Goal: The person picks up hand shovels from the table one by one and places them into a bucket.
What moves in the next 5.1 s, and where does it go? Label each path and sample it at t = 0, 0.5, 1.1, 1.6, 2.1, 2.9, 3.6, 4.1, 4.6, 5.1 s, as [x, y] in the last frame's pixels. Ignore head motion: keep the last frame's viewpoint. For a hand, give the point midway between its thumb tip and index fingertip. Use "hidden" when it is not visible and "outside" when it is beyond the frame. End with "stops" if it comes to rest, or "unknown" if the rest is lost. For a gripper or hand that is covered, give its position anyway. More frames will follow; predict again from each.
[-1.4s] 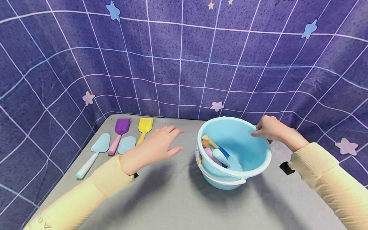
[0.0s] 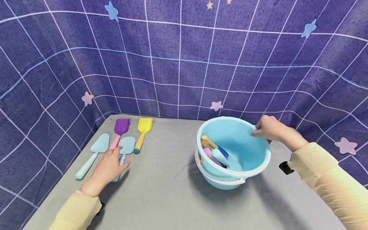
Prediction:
light blue hand shovel with pointed blade: [124, 155] [124, 155] [125, 156] [126, 155] [125, 155] [121, 151] [122, 137] [126, 127] [131, 120] [135, 115]
left hand: [121, 155] [115, 163] [116, 168] [117, 168] [115, 163] [113, 152] [111, 146] [115, 133] [119, 127] [127, 121]

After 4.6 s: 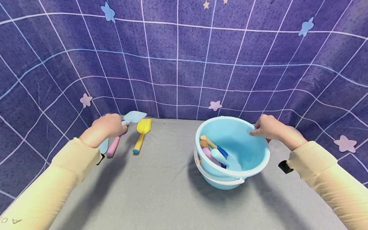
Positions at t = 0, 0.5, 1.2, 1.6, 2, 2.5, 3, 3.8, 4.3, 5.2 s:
light blue hand shovel with pointed blade: [125, 123] [132, 117] [142, 106] [155, 106] [167, 108] [183, 109] [199, 115] [214, 128] [218, 135] [223, 144]
left hand: [117, 129] [125, 123] [130, 113] [142, 111] [152, 112] [168, 111] [184, 115] [204, 126] [209, 132] [214, 139]

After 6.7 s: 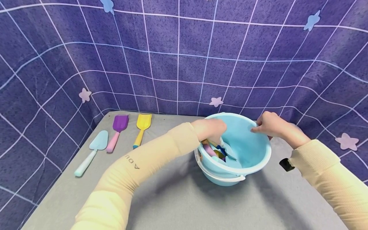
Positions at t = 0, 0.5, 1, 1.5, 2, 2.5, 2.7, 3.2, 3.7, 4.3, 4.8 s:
left hand: [216, 141] [213, 139] [211, 141] [203, 136] [198, 125] [186, 122] [180, 121] [162, 120] [141, 120] [114, 122] [101, 130]

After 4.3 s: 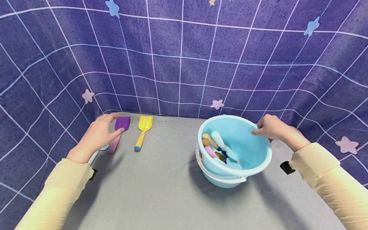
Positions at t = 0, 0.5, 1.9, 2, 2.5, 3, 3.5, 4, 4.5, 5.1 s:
light blue hand shovel with triangular blade: [95, 155] [95, 155] [97, 153] [97, 153] [97, 153] [97, 153] [96, 152] [94, 148] [95, 140] [106, 128]
left hand: [118, 122] [104, 130] [89, 158] [89, 158] [88, 159] [88, 157] [88, 157] [87, 153] [88, 146] [95, 133]

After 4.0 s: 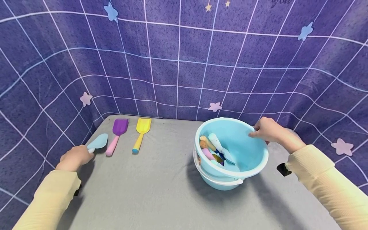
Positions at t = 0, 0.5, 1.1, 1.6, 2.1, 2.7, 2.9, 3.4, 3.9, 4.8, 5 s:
light blue hand shovel with triangular blade: [91, 149] [92, 142] [100, 130] [109, 121] [117, 114] [128, 109] [131, 108] [144, 108] [154, 107] [172, 113] [176, 115]
left hand: [84, 156] [85, 148] [93, 136] [102, 126] [110, 121] [120, 116] [124, 115] [134, 116] [144, 115] [160, 118] [164, 120]

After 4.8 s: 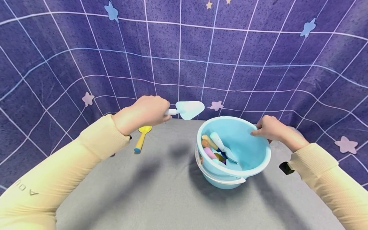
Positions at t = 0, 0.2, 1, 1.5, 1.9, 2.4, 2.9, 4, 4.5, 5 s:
light blue hand shovel with triangular blade: [173, 112] [177, 114] [202, 123] [212, 135] [217, 139] [222, 145] [225, 150] [229, 157] stops
left hand: [161, 117] [165, 119] [190, 125] [202, 134] [206, 137] [213, 142] [219, 149] [221, 154] stops

